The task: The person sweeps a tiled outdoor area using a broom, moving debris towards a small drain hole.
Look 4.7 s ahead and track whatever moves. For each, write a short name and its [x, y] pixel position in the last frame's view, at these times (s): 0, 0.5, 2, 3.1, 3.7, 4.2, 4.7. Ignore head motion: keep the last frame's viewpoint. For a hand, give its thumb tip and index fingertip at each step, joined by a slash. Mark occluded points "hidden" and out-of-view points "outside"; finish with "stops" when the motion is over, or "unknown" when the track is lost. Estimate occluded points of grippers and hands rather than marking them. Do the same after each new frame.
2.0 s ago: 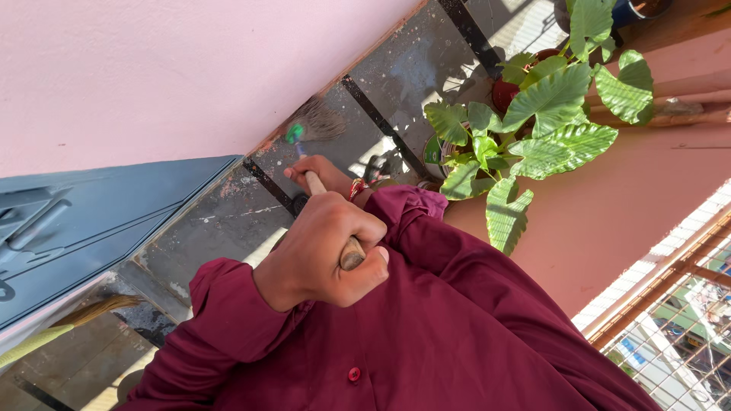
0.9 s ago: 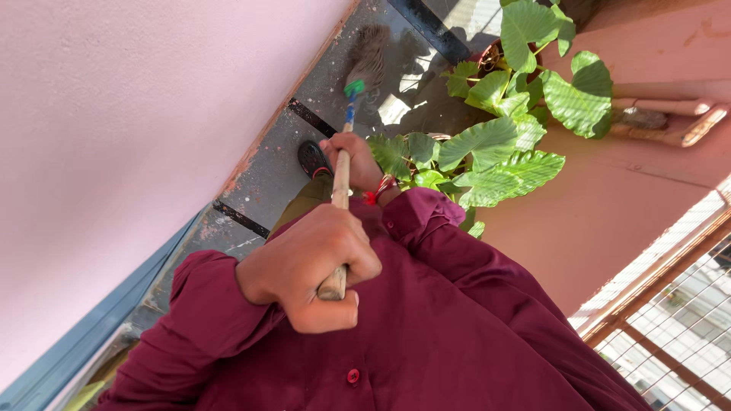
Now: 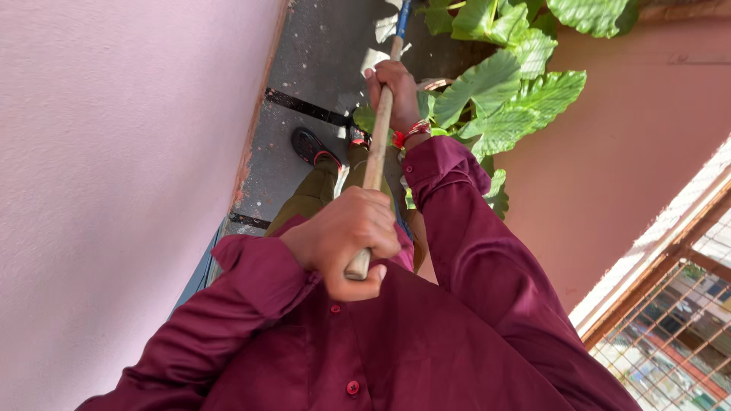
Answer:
wooden-handled string mop: [382, 120] [347, 180] [325, 127] outside outside outside outside
left hand: [372, 275]/[356, 251] [315, 332]/[292, 291] [258, 197]/[234, 191] outside outside unknown
right hand: [368, 69]/[383, 87] [336, 137]/[348, 160] [322, 99]/[340, 116] outside outside outside outside

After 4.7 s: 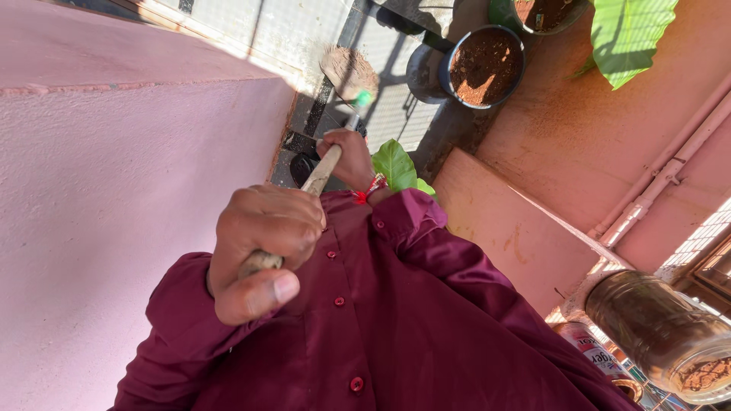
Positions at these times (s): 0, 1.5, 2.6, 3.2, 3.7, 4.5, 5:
wooden-handled string mop: [324, 167] outside outside outside outside outside outside
left hand: [282, 286]/[266, 266] outside outside outside outside unknown
right hand: [322, 151]/[334, 153] [337, 16]/[351, 21] outside outside outside outside outside

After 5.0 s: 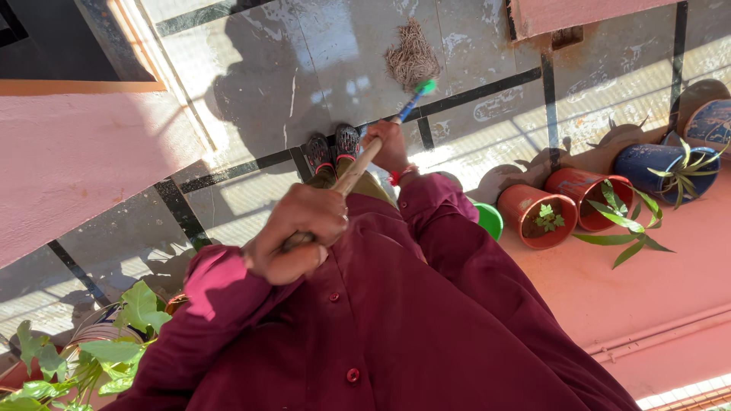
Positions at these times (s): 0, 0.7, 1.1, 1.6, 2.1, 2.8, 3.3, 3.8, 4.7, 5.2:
wooden-handled string mop: [364, 159] [406, 182] [518, 175] [535, 126] [575, 11] [708, 71] [716, 26] [709, 90] [711, 55] [676, 108]
left hand: [317, 254]/[326, 242] [467, 327]/[436, 311] [580, 265]/[545, 256] [611, 261]/[618, 254] [676, 141]/[663, 124] outside outside outside outside outside
right hand: [365, 139]/[378, 143] [371, 163]/[389, 159] [472, 154]/[484, 159] [475, 105]/[493, 107] [497, 16]/[520, 14] [580, 94]/[592, 94] [598, 21]/[618, 20] [591, 103]/[602, 103] [597, 47]/[624, 42] [571, 117]/[584, 113]

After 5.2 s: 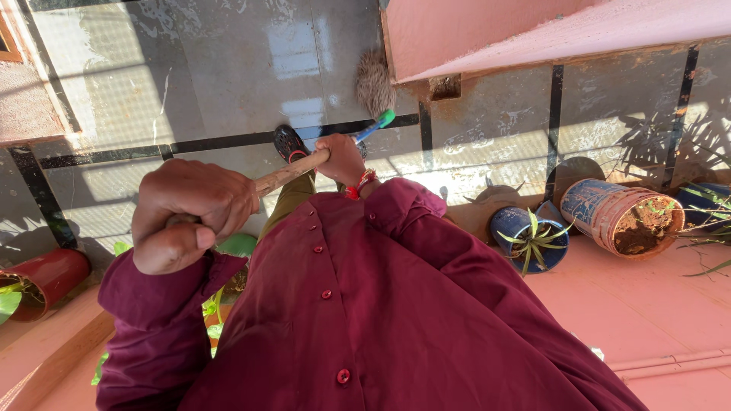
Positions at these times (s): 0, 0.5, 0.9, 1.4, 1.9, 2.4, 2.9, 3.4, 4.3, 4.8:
wooden-handled string mop: [311, 161] [292, 183] [281, 157] [313, 163] [307, 166] [336, 175] [405, 184] [364, 158] [371, 157] [395, 199]
left hand: [211, 240]/[187, 234] [201, 333]/[153, 324] [178, 261]/[137, 274] [196, 255]/[175, 247] [157, 269]/[138, 280] [214, 189]/[197, 199] [343, 220]/[354, 210] [260, 202]/[241, 194] [297, 243]/[276, 238] [344, 270]/[325, 251]
right hand: [315, 158]/[328, 156] [290, 173]/[302, 170] [290, 148]/[288, 144] [323, 156]/[322, 150] [312, 160]/[315, 156] [342, 177]/[344, 175] [407, 177]/[409, 179] [365, 157]/[369, 153] [359, 144]/[371, 144] [387, 190]/[396, 191]

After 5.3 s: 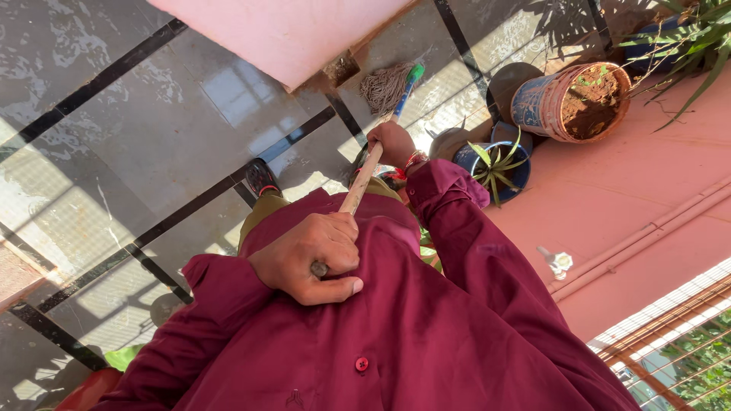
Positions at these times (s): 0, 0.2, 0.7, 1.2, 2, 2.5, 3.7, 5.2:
wooden-handled string mop: [371, 161] [419, 136] [426, 80] outside outside outside outside outside
left hand: [357, 284]/[314, 267] [430, 252]/[388, 236] [496, 155]/[440, 149] outside outside outside outside outside
right hand: [371, 151]/[376, 150] [409, 129]/[415, 127] [387, 96]/[405, 94] [486, 54]/[500, 42] outside outside outside outside

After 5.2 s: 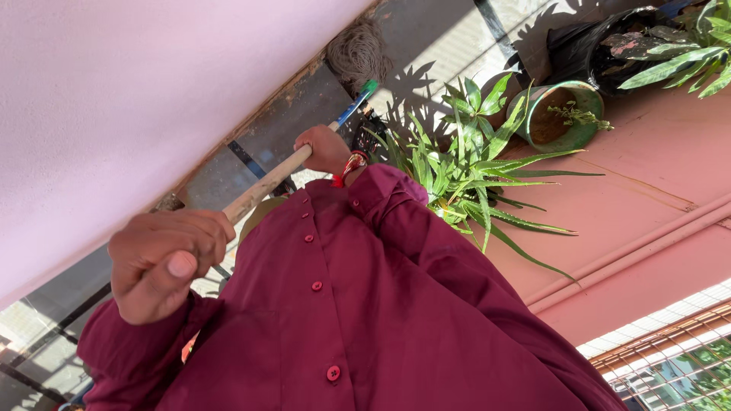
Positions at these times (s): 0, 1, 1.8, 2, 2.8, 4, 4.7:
wooden-handled string mop: [294, 161] [337, 157] outside outside outside outside outside
left hand: [189, 258]/[183, 284] [286, 179]/[254, 229] [430, 187]/[369, 96] [480, 35]/outside outside outside unknown
right hand: [298, 154]/[301, 148] [336, 154]/[343, 152] [414, 15]/[440, 25] outside outside outside outside

